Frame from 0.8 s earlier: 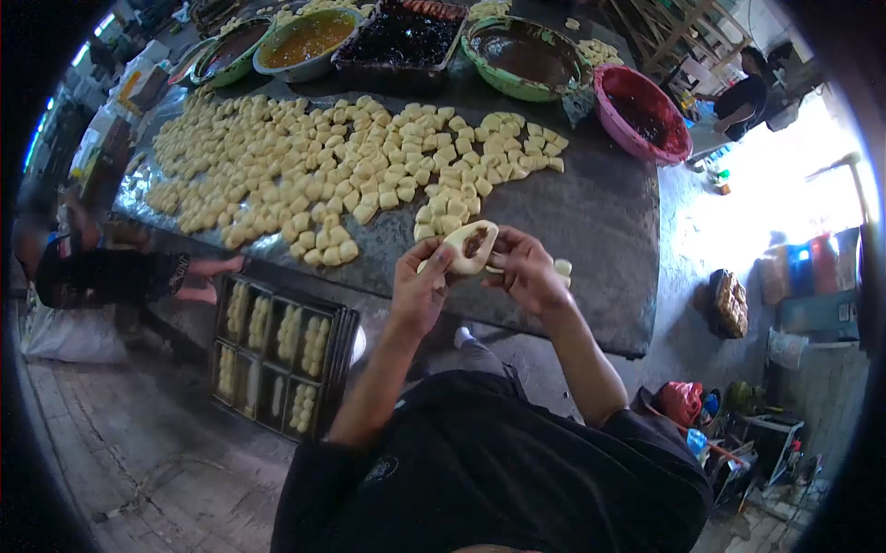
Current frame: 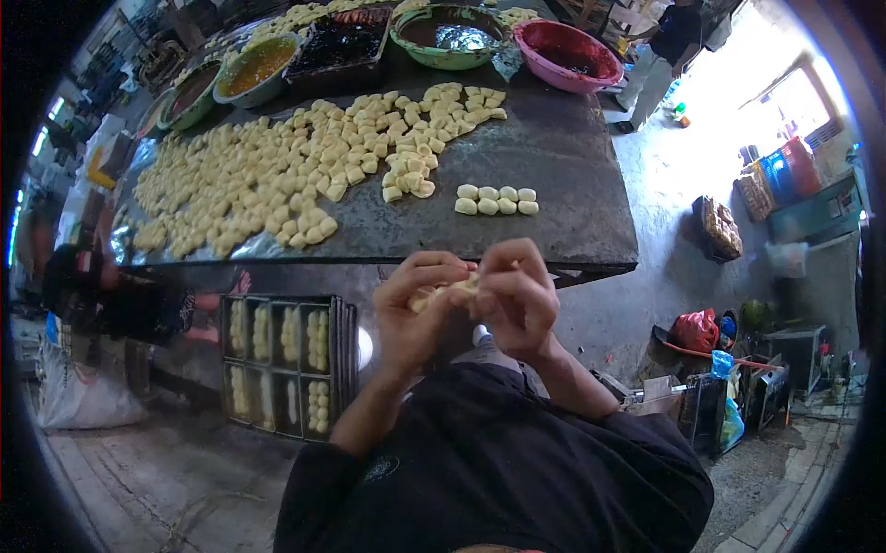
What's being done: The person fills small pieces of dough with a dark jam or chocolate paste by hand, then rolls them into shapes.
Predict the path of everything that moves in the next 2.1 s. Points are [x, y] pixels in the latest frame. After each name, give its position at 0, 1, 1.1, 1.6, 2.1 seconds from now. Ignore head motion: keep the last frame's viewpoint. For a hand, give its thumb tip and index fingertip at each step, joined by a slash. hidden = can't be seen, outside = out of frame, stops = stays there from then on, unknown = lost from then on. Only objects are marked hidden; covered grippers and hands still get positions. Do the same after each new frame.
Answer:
filled dough piece: [448, 292] [533, 168] [529, 154] [485, 136] [463, 134]
small filled dough piece: hidden hidden hidden [462, 165] [443, 186]
left hand: [466, 290]/[463, 275] [513, 192]/[513, 185] [511, 186]/[511, 172] [452, 143]/[445, 128] [425, 154]/[438, 136]
right hand: [472, 294]/[479, 281] [530, 183]/[529, 180] [523, 175]/[517, 170] [485, 167]/[479, 155] [444, 194]/[445, 187]

